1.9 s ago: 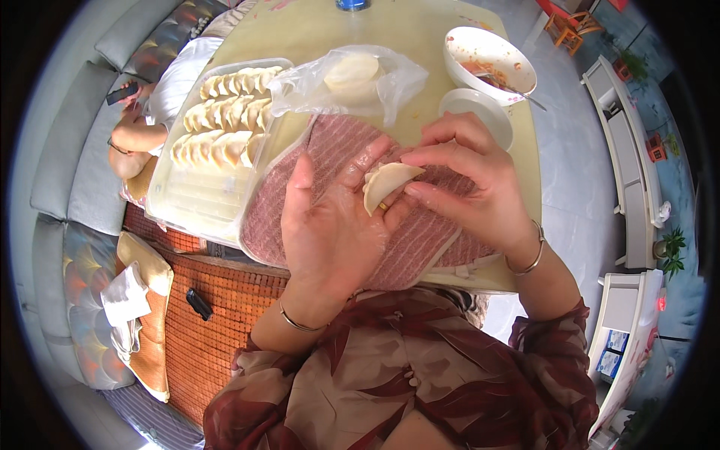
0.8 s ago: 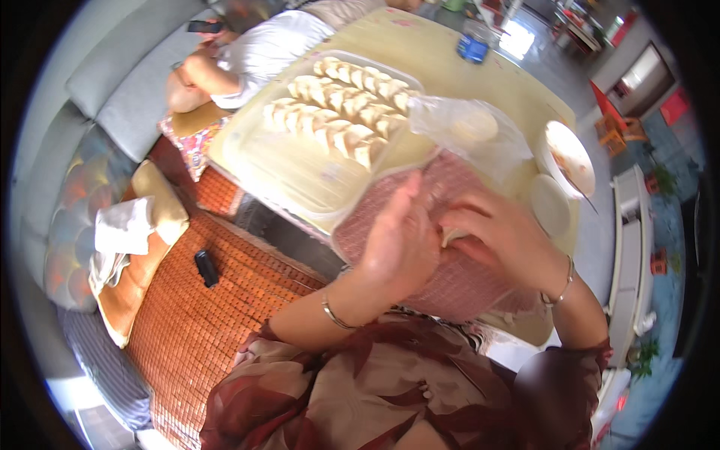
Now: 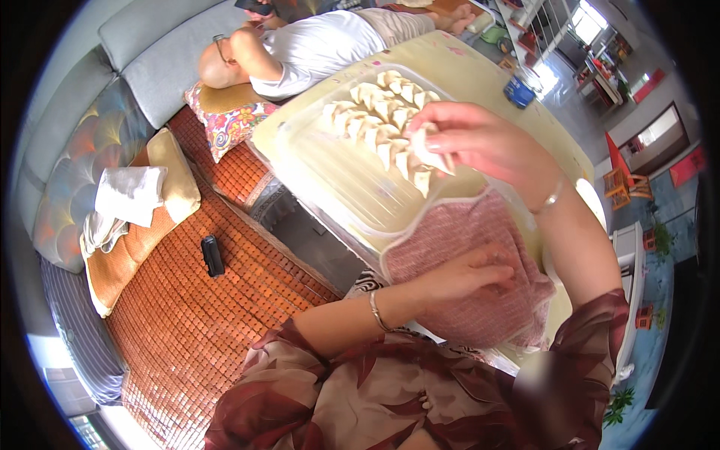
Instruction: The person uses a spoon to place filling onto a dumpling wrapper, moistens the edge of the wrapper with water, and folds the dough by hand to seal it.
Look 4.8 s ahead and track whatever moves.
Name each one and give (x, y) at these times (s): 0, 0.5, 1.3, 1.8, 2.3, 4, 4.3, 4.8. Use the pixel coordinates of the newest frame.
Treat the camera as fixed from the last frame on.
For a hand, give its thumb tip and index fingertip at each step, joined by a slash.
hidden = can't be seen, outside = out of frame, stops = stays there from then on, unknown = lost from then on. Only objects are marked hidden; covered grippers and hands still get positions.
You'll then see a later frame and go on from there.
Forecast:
folded dumpling: (429, 150) (314, 140) (308, 141) (309, 134) stops
left hand: (508, 272)/(518, 266) (517, 288)/(526, 271) (517, 291)/(527, 265) (513, 288)/(521, 272) (493, 286)/(502, 253) (494, 289)/(507, 267) (492, 288)/(503, 268) (486, 286)/(494, 267)
right hand: (432, 144)/(412, 138) (320, 146)/(310, 140) (317, 140)/(305, 133) (420, 111)/(406, 96) (502, 295)/(502, 269) (517, 176)/(519, 177) stops

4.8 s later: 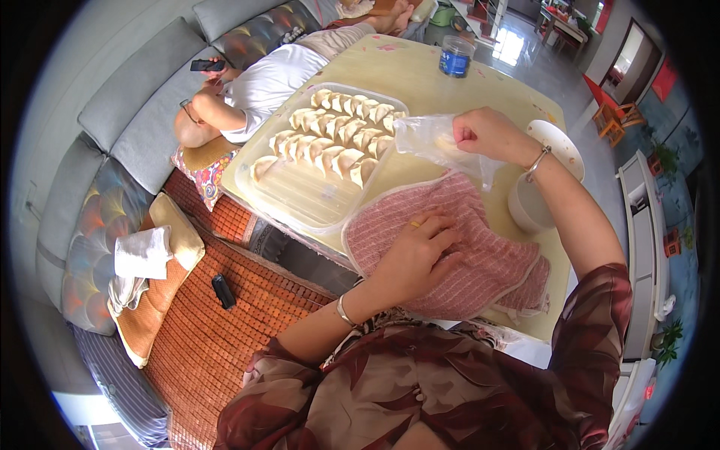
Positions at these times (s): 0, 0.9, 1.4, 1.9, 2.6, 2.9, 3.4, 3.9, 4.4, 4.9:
round dumpling wrapper: (449, 141) (452, 136) (464, 122) (487, 204) (512, 186) (511, 189) (515, 189) (521, 196) stops
left hand: (455, 257)/(457, 235) (453, 257)/(454, 238) (450, 250)/(452, 231) (459, 170)/(488, 178) (499, 158)/(515, 166) (497, 164)/(512, 170) (500, 165)/(517, 170) (500, 167)/(519, 176) (506, 170)/(526, 178) (492, 159)/(524, 179)
right hand: (464, 145)/(468, 143) (463, 133)/(467, 133) (468, 102)/(474, 103) (496, 237)/(496, 219) (547, 222)/(547, 214) (552, 222)/(553, 204) (537, 229)/(543, 211) (524, 234)/(532, 205) (545, 228)/(553, 206) (529, 236)/(542, 219)

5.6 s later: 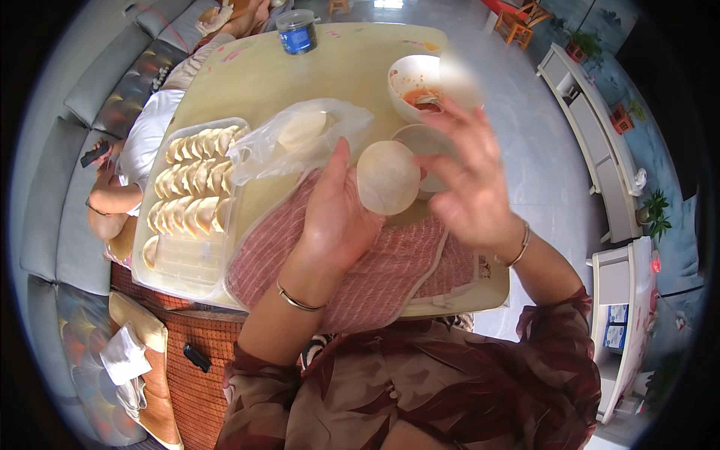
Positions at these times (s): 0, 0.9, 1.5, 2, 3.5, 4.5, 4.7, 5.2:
round dumpling wrapper: (387, 178) (381, 167) (363, 167) (356, 163) (364, 171) (358, 173) (365, 167) (278, 204)
metal spoon: (430, 106) (430, 106) (430, 106) (447, 84) (474, 73) (448, 101) (452, 109) (459, 107)
left hand: (340, 140)/(401, 141) (324, 135)/(381, 124) (320, 136)/(375, 134) (315, 139)/(354, 129) (323, 144)/(366, 141) (318, 148)/(361, 141) (328, 140)/(374, 131) (256, 179)/(287, 163)
right hand: (417, 202)/(424, 161) (409, 250)/(387, 198) (496, 153)/(492, 123) (456, 95)/(452, 85) (480, 68)/(478, 67) (461, 102)/(457, 97) (474, 107)/(475, 100) (516, 153)/(515, 139)

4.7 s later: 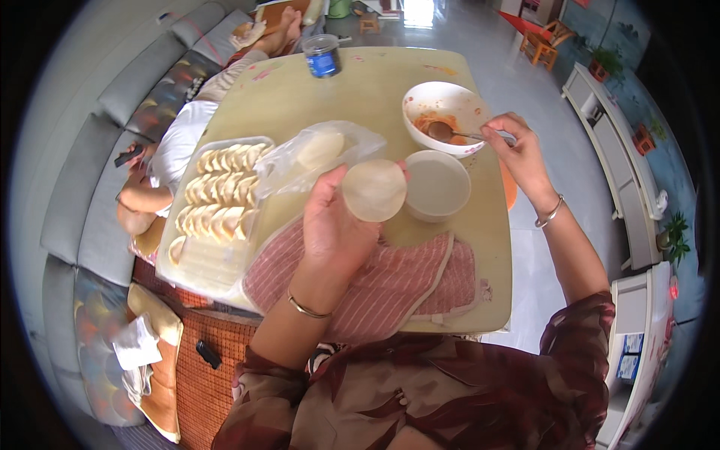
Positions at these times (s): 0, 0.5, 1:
round dumpling wrapper: (374, 190) (294, 220) (317, 141)
left hand: (340, 165)/(384, 157) (274, 196)/(304, 184) (320, 116)/(327, 117)
right hand: (484, 133)/(485, 126) (522, 178)/(521, 164) (543, 243)/(541, 240)

